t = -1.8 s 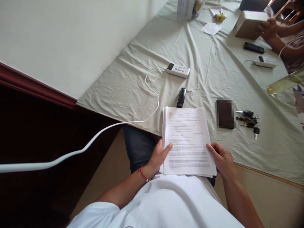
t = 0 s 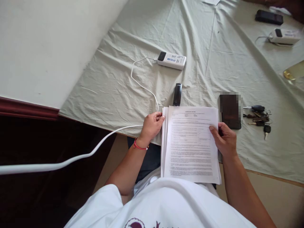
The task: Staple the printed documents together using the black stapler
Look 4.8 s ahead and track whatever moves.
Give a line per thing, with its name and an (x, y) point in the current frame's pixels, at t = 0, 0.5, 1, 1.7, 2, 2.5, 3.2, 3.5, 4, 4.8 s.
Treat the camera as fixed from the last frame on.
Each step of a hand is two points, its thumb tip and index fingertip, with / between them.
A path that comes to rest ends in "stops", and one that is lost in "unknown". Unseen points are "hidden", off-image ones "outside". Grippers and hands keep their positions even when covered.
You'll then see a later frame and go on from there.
left hand: (165, 117)/(166, 117) (168, 118)/(166, 122) (163, 118)/(165, 116) (169, 116)/(169, 115) (168, 116)/(168, 117) (169, 117)/(169, 119) (165, 115)/(163, 113) stops

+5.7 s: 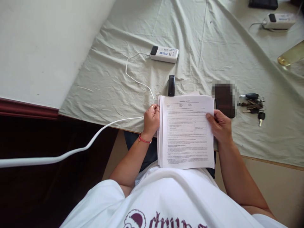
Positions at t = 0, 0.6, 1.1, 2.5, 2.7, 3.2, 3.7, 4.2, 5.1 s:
stack of printed documents: (186, 131) (184, 130) (183, 131) (183, 134) (185, 124) (202, 96) (197, 109) (185, 124) (182, 134)
left hand: (159, 106)/(161, 108) (159, 106)/(159, 111) (158, 105)/(158, 111) (166, 116)/(167, 111) (159, 112)/(163, 106) (172, 121)/(169, 100) (171, 126)/(174, 115) (163, 121)/(171, 114) (171, 122)/(180, 119)
right hand: (207, 115)/(205, 115) (208, 114)/(206, 112) (206, 113)/(205, 113) (204, 122)/(206, 110) (204, 133)/(200, 124) (204, 119)/(209, 102) (203, 118)/(202, 109) (202, 137)/(198, 126) (167, 99)/(160, 94)

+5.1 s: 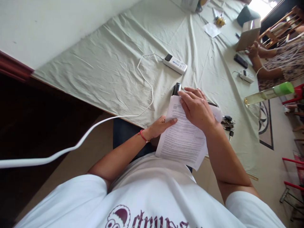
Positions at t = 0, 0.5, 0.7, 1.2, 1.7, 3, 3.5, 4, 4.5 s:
stack of printed documents: (184, 132) (183, 132) (182, 130) (181, 132) (181, 134) (178, 130) (182, 128) (184, 128) (182, 131)
black stapler: (177, 89) (177, 89) (177, 89) (177, 89) (177, 89) (175, 95) (173, 98) (172, 99) (173, 95)
left hand: (178, 120)/(182, 120) (175, 109)/(174, 120) (175, 108)/(175, 120) (172, 105)/(175, 115) (172, 109)/(172, 115) (168, 104)/(168, 108) (169, 104)/(169, 109) (177, 112)/(172, 117) (173, 124)/(169, 129)
right hand: (182, 100)/(175, 95) (178, 100)/(170, 94) (175, 102)/(167, 96) (177, 100)/(175, 104) (181, 103)/(181, 108) (172, 76)/(175, 70) (166, 80)/(167, 79) (172, 79)/(169, 83) (172, 76)/(170, 81)

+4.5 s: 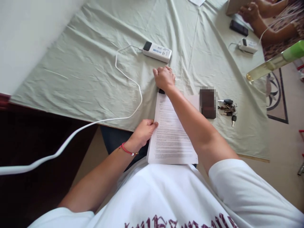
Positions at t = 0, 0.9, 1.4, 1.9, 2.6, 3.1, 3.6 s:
stack of printed documents: (174, 129) (175, 136) (176, 135) (175, 135) (171, 134) stops
left hand: (163, 123)/(161, 128) (157, 138)/(158, 138) (160, 143)/(160, 143) (159, 143)/(160, 141) (152, 142)/(153, 141) (151, 142)/(155, 138) (157, 151)/(162, 143)
right hand: (154, 69)/(155, 74) (183, 110)/(181, 103) (185, 110)/(181, 103) stops

